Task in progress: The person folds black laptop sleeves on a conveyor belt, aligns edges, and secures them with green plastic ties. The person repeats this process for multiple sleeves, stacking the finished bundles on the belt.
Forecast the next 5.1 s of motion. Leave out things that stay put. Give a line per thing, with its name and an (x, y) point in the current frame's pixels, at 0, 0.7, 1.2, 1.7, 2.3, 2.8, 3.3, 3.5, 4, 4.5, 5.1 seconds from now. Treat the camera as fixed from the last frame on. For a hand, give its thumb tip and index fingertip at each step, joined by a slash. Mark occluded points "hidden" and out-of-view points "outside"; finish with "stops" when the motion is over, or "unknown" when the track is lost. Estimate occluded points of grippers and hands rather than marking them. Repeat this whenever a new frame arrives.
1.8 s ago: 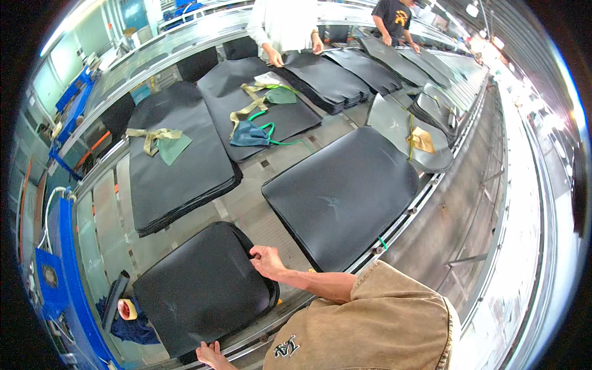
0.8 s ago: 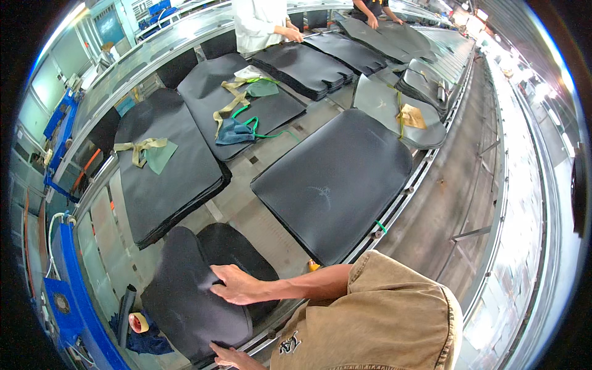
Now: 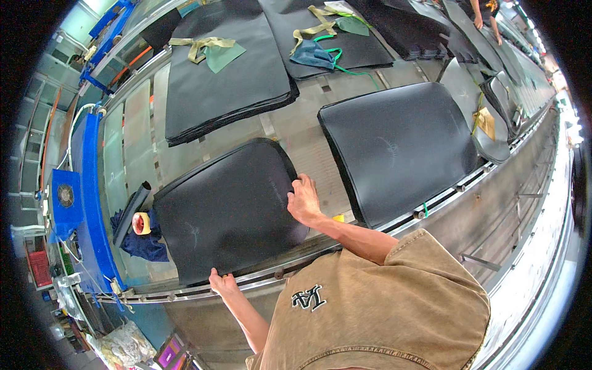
bunch of black sleeve panels with logo: (228, 213) (226, 210) (226, 210) (212, 212) (228, 206) (229, 211) (226, 214) (223, 216) (235, 209) (239, 205) (286, 180)
left hand: (210, 268)/(211, 264) (209, 267)/(209, 264) (209, 266)/(210, 263) (209, 266)/(210, 260) (209, 263)/(212, 261) (216, 266)/(215, 262) (219, 258)/(219, 264) (224, 256)/(222, 261) (212, 257)/(213, 260) (195, 245)/(192, 250) (179, 254)/(171, 246)
right hand: (290, 194)/(294, 185) (286, 188)/(290, 179) (276, 185)/(289, 169) (236, 223)/(239, 215) (289, 196)/(296, 182) (291, 189)/(299, 177) (287, 186)/(293, 176) (270, 192)/(272, 186) (309, 179)/(306, 175) (307, 173)/(308, 165) (350, 134)/(357, 125)

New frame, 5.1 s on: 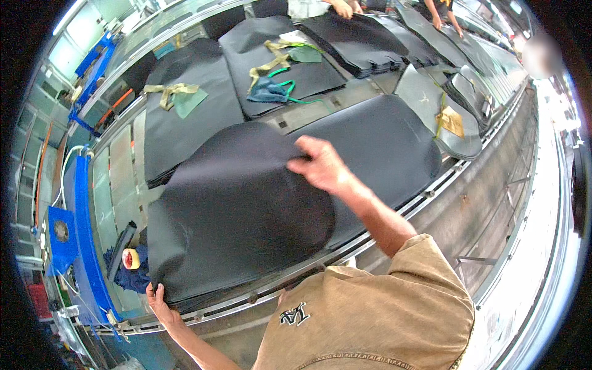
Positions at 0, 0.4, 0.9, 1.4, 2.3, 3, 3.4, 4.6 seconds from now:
bunch of black sleeve panels with logo: (240, 213) (367, 155) (367, 163) (363, 166) (342, 168) stops
left hand: (162, 285)/(155, 278) (303, 235)/(294, 230) (299, 222)/(287, 209) (297, 200)/(283, 203) (260, 246)/(251, 242) (276, 263)/(258, 253) (251, 277)/(222, 263) (244, 274)/(241, 262)
right hand: (292, 164)/(298, 154) (425, 120)/(420, 109) (413, 126)/(409, 122) (416, 123)/(419, 125) (366, 116)/(358, 113) (263, 212)/(265, 213) (221, 233)/(222, 231) (260, 218)/(269, 218)

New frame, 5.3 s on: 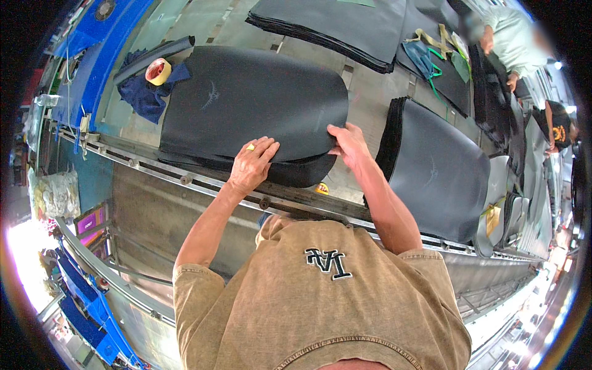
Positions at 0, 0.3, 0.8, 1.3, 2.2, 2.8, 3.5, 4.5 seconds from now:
bunch of black sleeve panels with logo: (257, 104) (251, 96) (252, 119) (253, 117) (248, 106) (253, 116) stops
left hand: (266, 162)/(277, 144) (206, 145)/(207, 124) (191, 166)/(196, 145) (202, 170)/(203, 147) (192, 164)/(193, 141) (194, 164)/(196, 142) (194, 164)/(196, 143) (210, 169)/(200, 142)
right hand: (328, 125)/(331, 126) (307, 86)/(302, 82) (316, 149)/(323, 150) (325, 145)/(332, 141) (309, 129)/(317, 130) (320, 145)/(331, 141) (321, 146)/(332, 140) (316, 136)/(324, 139)

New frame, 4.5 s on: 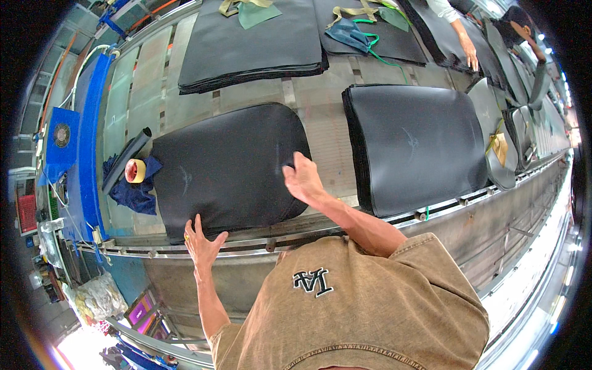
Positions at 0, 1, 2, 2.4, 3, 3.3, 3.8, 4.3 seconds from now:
bunch of black sleeve panels with logo: (229, 172) (240, 171) (240, 169) (289, 148) (416, 154) (417, 149) (416, 146) (412, 147)
left hand: (216, 234)/(197, 216) (184, 212)/(185, 218) (176, 203)/(177, 202) (174, 199)/(174, 194) (367, 189)/(362, 188) (356, 182)/(353, 184) (364, 168)/(352, 164) (347, 156)/(331, 154)
right hand: (285, 167)/(294, 166) (322, 168)/(320, 161) (315, 164)/(312, 157) (393, 149)/(394, 139) (475, 148)/(471, 140) (477, 143)/(472, 138) (475, 143)/(470, 138) (476, 142)/(477, 138)

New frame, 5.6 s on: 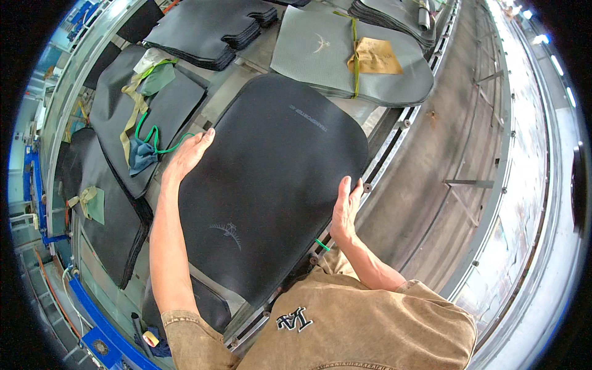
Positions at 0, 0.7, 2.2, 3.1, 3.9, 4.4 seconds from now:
bunch of black sleeve panels with logo: (270, 185) (242, 193) stops
bunch of black sleeve panels with logo: (202, 303) (202, 303) (186, 304) (188, 296) (179, 301) (188, 293)
left hand: (213, 131)/(204, 136) (171, 153)/(159, 144) (217, 337)/(220, 331) (210, 319)/(215, 317) (197, 334)/(195, 329) (224, 327)/(225, 321)
right hand: (348, 177)/(361, 178) (362, 184)/(376, 172) (193, 286)/(193, 279) (204, 272)/(206, 267) (191, 280)/(188, 273) (211, 272)/(209, 268)

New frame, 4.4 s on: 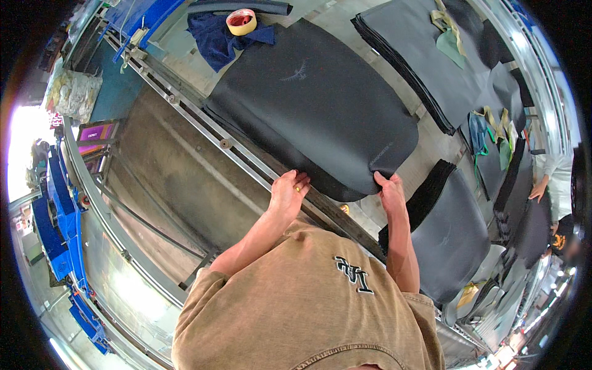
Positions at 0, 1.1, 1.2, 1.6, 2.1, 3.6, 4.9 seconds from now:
bunch of black sleeve panels with logo: (316, 107) (320, 115) (321, 114) (321, 112) (318, 106) (352, 128) (342, 125)
left hand: (293, 171)/(299, 170) (314, 174)/(313, 171) (319, 178)/(318, 175) (325, 177)/(321, 178) (332, 169)/(326, 175) (309, 165)/(290, 162) (302, 163)/(298, 170)
right hand: (375, 174)/(373, 167) (376, 173)/(374, 172) (376, 175)/(375, 175) (377, 174)/(377, 173) (384, 171)/(383, 172) (362, 172)/(367, 167) (365, 167)/(372, 166)

